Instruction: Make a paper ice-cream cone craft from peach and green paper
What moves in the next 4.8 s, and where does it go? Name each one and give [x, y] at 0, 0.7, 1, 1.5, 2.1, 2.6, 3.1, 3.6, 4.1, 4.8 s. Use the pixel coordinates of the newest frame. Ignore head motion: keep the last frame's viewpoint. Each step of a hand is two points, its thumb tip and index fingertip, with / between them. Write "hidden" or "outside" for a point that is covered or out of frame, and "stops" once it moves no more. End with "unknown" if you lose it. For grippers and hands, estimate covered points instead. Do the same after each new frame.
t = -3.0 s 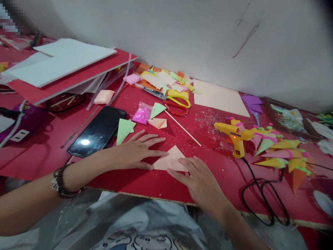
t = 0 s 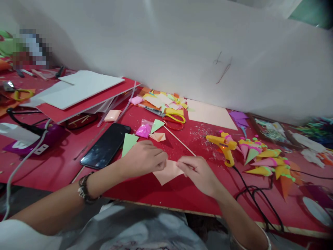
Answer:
peach paper square folded into a triangle: [168, 172] [166, 170] [169, 178] [164, 168] [166, 167] [174, 143] [170, 141] [167, 144] [172, 149] [173, 137]
left hand: [162, 159]/[159, 163] [164, 164]/[154, 169] [167, 166]/[159, 172] [156, 161]/[148, 169] [161, 156]/[158, 161] [156, 140]/[160, 136] [166, 137]/[173, 134] [167, 140]/[167, 143] [167, 142]/[159, 151] [169, 145]/[169, 145]
right hand: [178, 163]/[187, 175] [178, 162]/[176, 167] [174, 165]/[173, 172] [189, 159]/[184, 158] [174, 161]/[176, 170] [190, 144]/[189, 153] [177, 144]/[178, 153] [167, 160]/[175, 134] [189, 143]/[186, 139] [184, 144]/[182, 150]

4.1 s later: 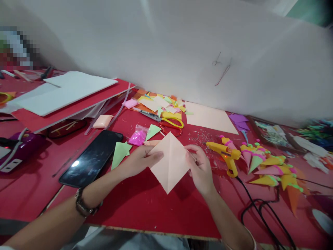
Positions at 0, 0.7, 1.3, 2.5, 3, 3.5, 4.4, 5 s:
peach paper square folded into a triangle: [169, 162] [171, 147] [173, 148] [174, 154] [175, 160] [173, 166] [168, 161] [166, 165]
left hand: [164, 154]/[155, 164] [165, 159]/[166, 157] [167, 152]/[168, 159] [169, 161]/[170, 165] [170, 164]/[170, 165] [174, 170]/[173, 171] [170, 161]/[175, 162] [171, 166]/[167, 177]
right hand: [188, 154]/[185, 149] [182, 155]/[181, 162] [176, 158]/[175, 157] [174, 161]/[172, 167] [172, 167]/[171, 171] [169, 171]/[173, 177] [177, 161]/[180, 161] [173, 165]/[174, 169]

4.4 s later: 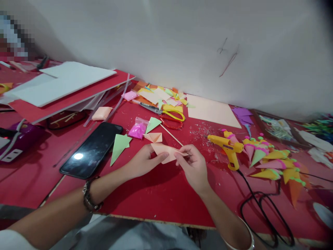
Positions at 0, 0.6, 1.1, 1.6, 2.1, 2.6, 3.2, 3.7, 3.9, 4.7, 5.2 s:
peach paper square folded into a triangle: [168, 153] [166, 158] [171, 151] [174, 154] [172, 155] [169, 149] [167, 153] [169, 155] [172, 158] stops
left hand: [169, 154]/[175, 154] [171, 159]/[166, 169] [171, 158]/[164, 165] [170, 160]/[165, 166] [168, 156]/[159, 165] [165, 148]/[158, 159] [163, 147]/[155, 160] [164, 150]/[156, 162] [166, 155]/[158, 167] [170, 159]/[162, 170] [168, 157]/[159, 168]
right hand: [177, 153]/[180, 153] [173, 157]/[173, 161] [179, 151]/[179, 154] [171, 158]/[170, 164] [175, 155]/[167, 166] [168, 163]/[173, 141] [173, 159]/[170, 153] [173, 159]/[170, 155] [173, 158]/[171, 161] [177, 154]/[178, 149] [173, 162]/[167, 159]

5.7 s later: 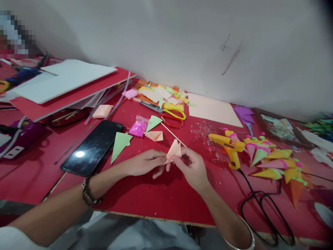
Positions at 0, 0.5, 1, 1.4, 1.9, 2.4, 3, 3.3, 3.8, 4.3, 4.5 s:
peach paper square folded into a triangle: [174, 151] [174, 151] [176, 161] [175, 165] [175, 151] [174, 148] [167, 140] [168, 141] [171, 147] [178, 151] [177, 153]
left hand: [169, 160]/[168, 172] [171, 159]/[170, 169] [171, 169]/[165, 184] [170, 173]/[164, 186] [171, 158]/[166, 172] [171, 159]/[159, 175] [166, 150]/[160, 166] [168, 152]/[161, 166] [171, 161]/[164, 170] [160, 141]/[159, 133] [158, 133]/[156, 134]
right hand: [175, 156]/[176, 161] [173, 155]/[179, 146] [169, 161]/[171, 166] [175, 153]/[175, 171] [173, 154]/[172, 166] [180, 148]/[175, 160] [174, 153]/[174, 138] [173, 154]/[173, 138] [176, 151]/[174, 148] [183, 147]/[182, 150] [182, 148]/[181, 146]

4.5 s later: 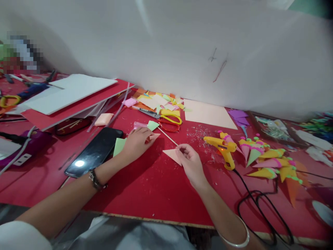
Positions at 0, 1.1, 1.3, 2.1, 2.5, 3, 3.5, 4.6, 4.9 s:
peach paper square folded into a triangle: [173, 155] [169, 166] [168, 169] [157, 155] [155, 149] [154, 147] [154, 147] [145, 142] [145, 143]
small folded peach paper cone: [155, 137] [166, 156] [166, 157] [168, 161] [171, 152] [169, 154] [167, 151] stops
thin wooden stick: [170, 138] [170, 138] [170, 138] [170, 138] [170, 138] [170, 138] [170, 142] [162, 148] [167, 149]
left hand: [156, 138]/[154, 139] [165, 165]/[159, 172] [166, 167]/[160, 176] [153, 154]/[151, 160] [155, 148]/[148, 153] [154, 146]/[152, 148] [156, 145]/[152, 151] [143, 138]/[141, 152] [150, 145]/[143, 159]
right hand: [177, 150]/[177, 149] [170, 158]/[178, 175] [169, 163]/[175, 176] [168, 169]/[164, 158] [176, 156]/[167, 151] [172, 152]/[169, 150] [184, 152]/[182, 151] [179, 152]/[175, 152] [179, 152]/[176, 151]

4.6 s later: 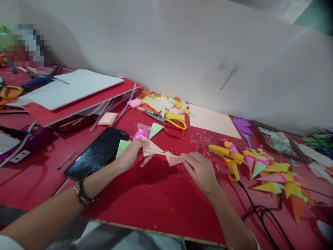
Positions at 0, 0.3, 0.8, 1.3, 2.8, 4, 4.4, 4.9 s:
peach paper square folded into a triangle: [151, 147] [151, 149] [160, 159] [164, 163] [165, 159] [164, 165] [163, 160] [162, 157]
thin wooden stick: [169, 155] [173, 157] [184, 163] [188, 169] [190, 172] [187, 176] [188, 174] [194, 176]
left hand: [150, 143]/[147, 158] [157, 151]/[148, 165] [163, 166]/[161, 173] [166, 168]/[166, 174] [168, 163]/[158, 180] [168, 172]/[158, 182] [169, 165]/[161, 179] [168, 158]/[163, 177]
right hand: [184, 160]/[180, 159] [184, 160]/[181, 158] [175, 167]/[172, 162] [172, 170]/[167, 171] [169, 173]/[173, 175] [169, 173]/[172, 182] [169, 170]/[170, 173] [173, 169]/[170, 165]

